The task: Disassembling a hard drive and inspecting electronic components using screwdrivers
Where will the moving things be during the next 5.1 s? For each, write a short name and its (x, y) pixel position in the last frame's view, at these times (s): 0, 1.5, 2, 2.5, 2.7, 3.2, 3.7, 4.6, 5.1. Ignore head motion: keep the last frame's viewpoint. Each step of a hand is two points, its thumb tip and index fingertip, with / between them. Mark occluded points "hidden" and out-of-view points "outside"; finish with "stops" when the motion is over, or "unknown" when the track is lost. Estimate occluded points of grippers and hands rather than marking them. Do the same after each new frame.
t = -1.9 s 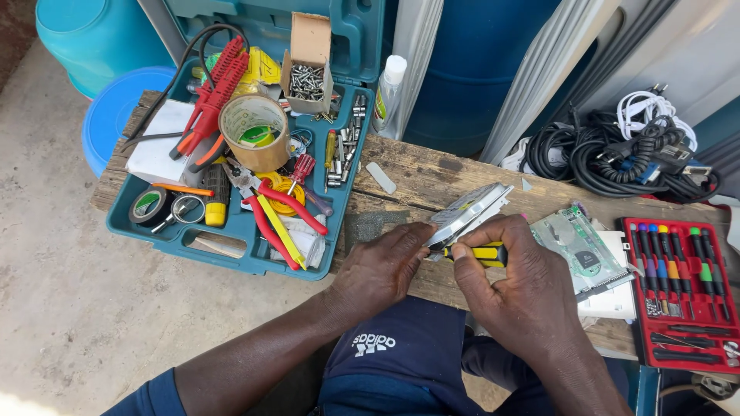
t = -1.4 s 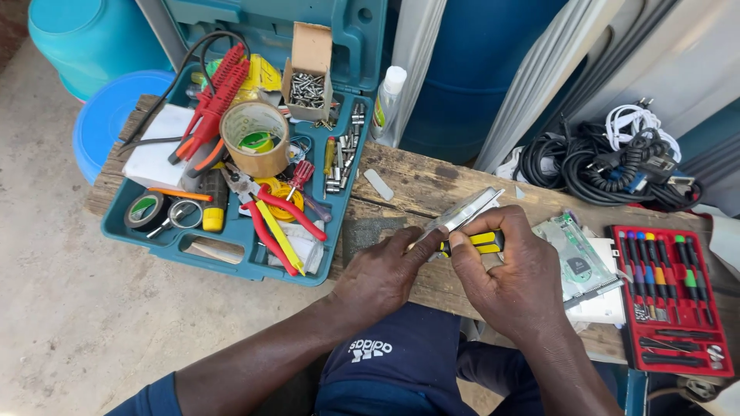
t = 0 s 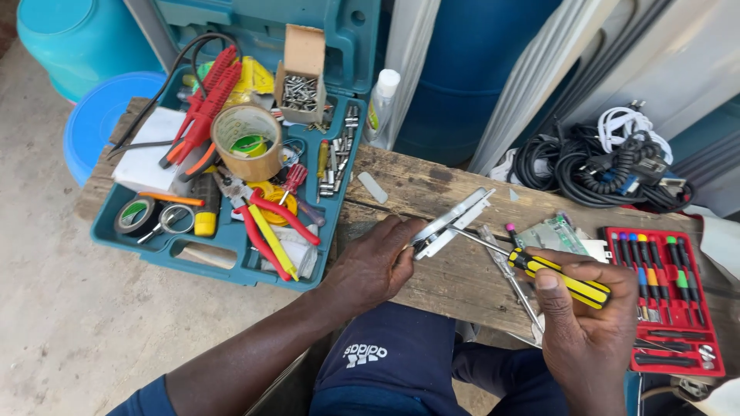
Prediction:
silver metal hard drive: (451, 224) (499, 252) (526, 256) (513, 269) (517, 260) (482, 239) (478, 235) (475, 231) (479, 242)
yellow and black screwdriver: (534, 267) (537, 250) (554, 260) (563, 260) (576, 255) (547, 253) (548, 254) (542, 244) (548, 269)
left hand: (410, 255)/(424, 224) (517, 255)/(537, 233) (539, 252)/(562, 237) (523, 245)/(549, 222) (507, 281)/(525, 230) (453, 227)/(443, 204) (452, 227)/(433, 241) (456, 216)/(422, 241) (458, 230)/(422, 250)
right hand: (547, 277)/(579, 273) (519, 234)/(516, 242) (537, 248)/(530, 245) (552, 244)/(533, 249) (566, 235)/(544, 244) (539, 237)/(525, 254) (523, 238)/(521, 236) (514, 231)/(520, 250) (517, 250)/(522, 253)

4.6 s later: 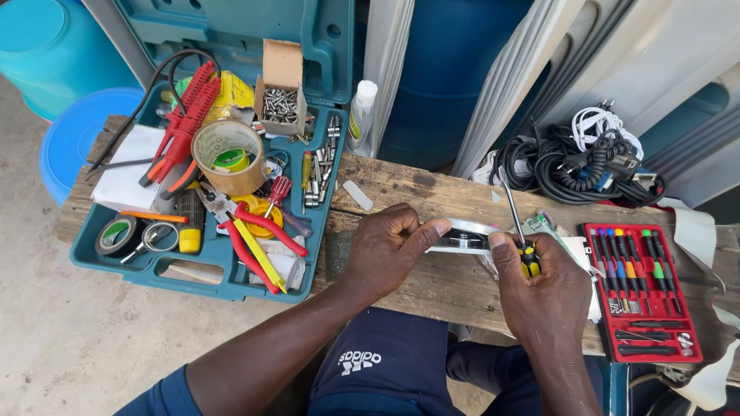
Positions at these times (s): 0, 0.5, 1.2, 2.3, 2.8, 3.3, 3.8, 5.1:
silver metal hard drive: (460, 237) (465, 247) (472, 242) (474, 212) (458, 204) (427, 218) (430, 222) (442, 217)
yellow and black screwdriver: (525, 246) (532, 270) (550, 274) (546, 235) (541, 222) (515, 236) (505, 228) (510, 259)
left hand: (441, 224)/(409, 249) (444, 237)/(410, 258) (445, 236)/(419, 254) (451, 221)/(448, 208) (432, 188)/(434, 183) (424, 217)/(390, 213) (399, 228)/(409, 204) (422, 223)/(395, 214)
right hand: (497, 235)/(505, 252) (501, 253)/(507, 255) (513, 263)/(513, 243) (509, 233)/(514, 222) (505, 226)/(506, 210) (476, 236)/(483, 221) (474, 229)/(477, 221) (502, 261)/(493, 254)

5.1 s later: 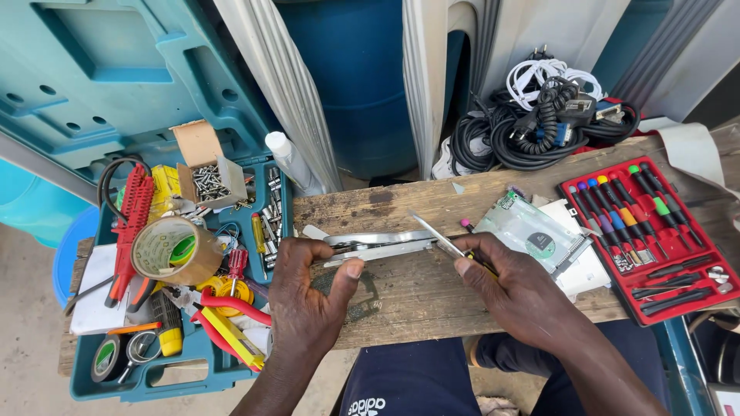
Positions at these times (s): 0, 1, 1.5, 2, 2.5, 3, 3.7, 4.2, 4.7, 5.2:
silver metal hard drive: (376, 246) (368, 244) (373, 243) (384, 251) (389, 256) (391, 252) (382, 258) (379, 259) (378, 259) (383, 234)
yellow and black screwdriver: (472, 259) (482, 257) (467, 283) (452, 310) (441, 320) (437, 314) (497, 301) (498, 297) (495, 292) (496, 244)
left hand: (353, 262)/(330, 258) (334, 242)/(327, 249) (352, 238)/(335, 254) (367, 245)/(347, 267) (373, 249)/(352, 279) (365, 241)/(346, 269) (354, 256)/(334, 281) (356, 260)/(335, 284) (355, 258)/(334, 283) (355, 210)/(338, 230)
right hand: (461, 265)/(455, 258) (481, 253)/(464, 254) (461, 289)/(452, 257) (447, 316)/(446, 279) (431, 323)/(435, 291) (426, 314)/(428, 283) (499, 308)/(474, 276) (506, 306)/(478, 277) (502, 299)/(476, 277) (494, 234)/(467, 236)

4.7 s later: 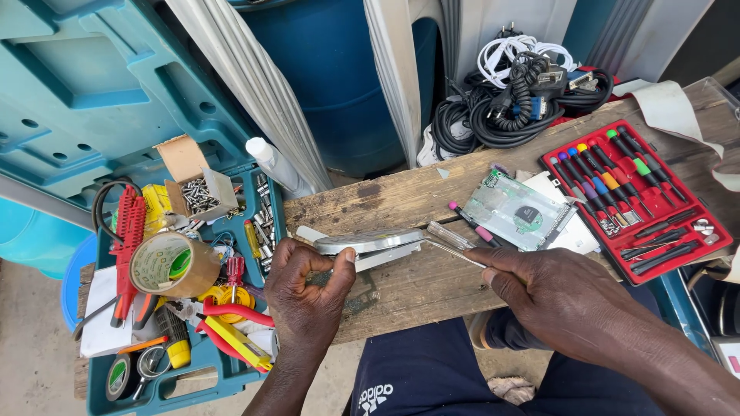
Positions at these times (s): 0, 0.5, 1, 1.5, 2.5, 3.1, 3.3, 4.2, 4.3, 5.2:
silver metal hard drive: (370, 248) (373, 223) (389, 211) (399, 217) (396, 258) stops
yellow and black screwdriver: (488, 268) (483, 221) (499, 191) (502, 208) (489, 316) (483, 312) (479, 311) (514, 287) (534, 264) (506, 251)
left hand: (348, 250)/(329, 276) (343, 204)/(329, 225) (372, 158)/(348, 181) (378, 135)/(369, 175) (392, 182)/(379, 182) (416, 211)/(399, 203) (417, 211)/(399, 202) (415, 210)/(398, 203) (415, 210)/(397, 203) (425, 218)/(410, 222)
right hand: (495, 273)/(469, 255) (479, 211)/(455, 217) (478, 195)/(469, 204) (506, 214)/(484, 209) (492, 318)/(473, 296) (490, 316)/(469, 292) (485, 316)/(462, 293) (504, 293)/(503, 271) (521, 267)/(527, 244) (497, 264)/(496, 251)

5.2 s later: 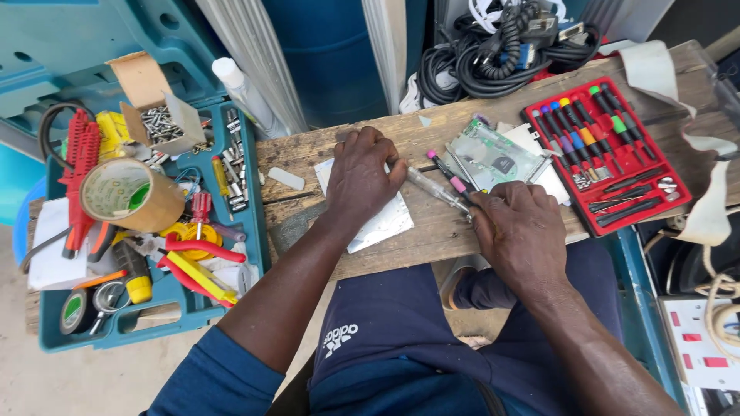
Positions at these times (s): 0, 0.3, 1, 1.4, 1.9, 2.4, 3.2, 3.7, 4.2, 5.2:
clear-handled tester screwdriver: (453, 201) (446, 196) (502, 183) (486, 197) (481, 183) (492, 189) (495, 194) (493, 194) (492, 196) (493, 215)
pink and black precision screwdriver: (457, 184) (457, 184) (457, 184) (416, 221) stops
right hand: (473, 210)/(474, 197) (468, 215)/(461, 202) (479, 204)/(487, 185) (471, 205)/(475, 190) (467, 192)/(464, 179) (457, 198)/(471, 183) (456, 202)/(469, 191) (456, 201)/(468, 192) (455, 203)/(467, 195) (456, 214)/(470, 210)

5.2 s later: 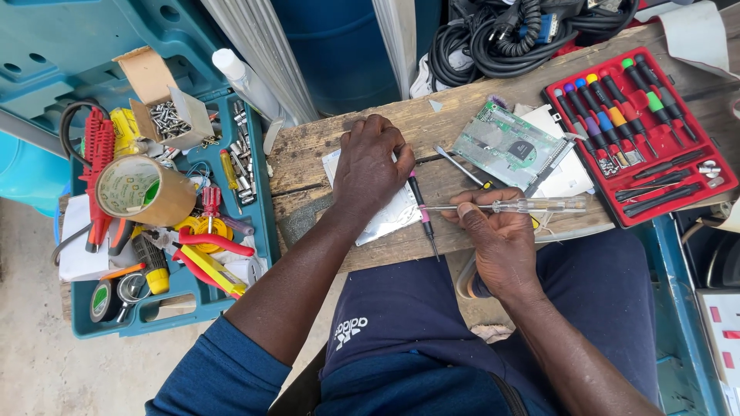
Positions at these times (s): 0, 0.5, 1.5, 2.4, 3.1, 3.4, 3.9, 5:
clear-handled tester screwdriver: (505, 206) (509, 211) (501, 210) (499, 196) (495, 189) (495, 191) (499, 207) (500, 210)
right hand: (464, 206)/(479, 202) (466, 204)/(483, 203) (458, 208)/(472, 203) (458, 201)/(467, 195) (457, 194)/(458, 190) (457, 195)/(453, 189) (444, 202)/(454, 199) (445, 203)/(456, 201)

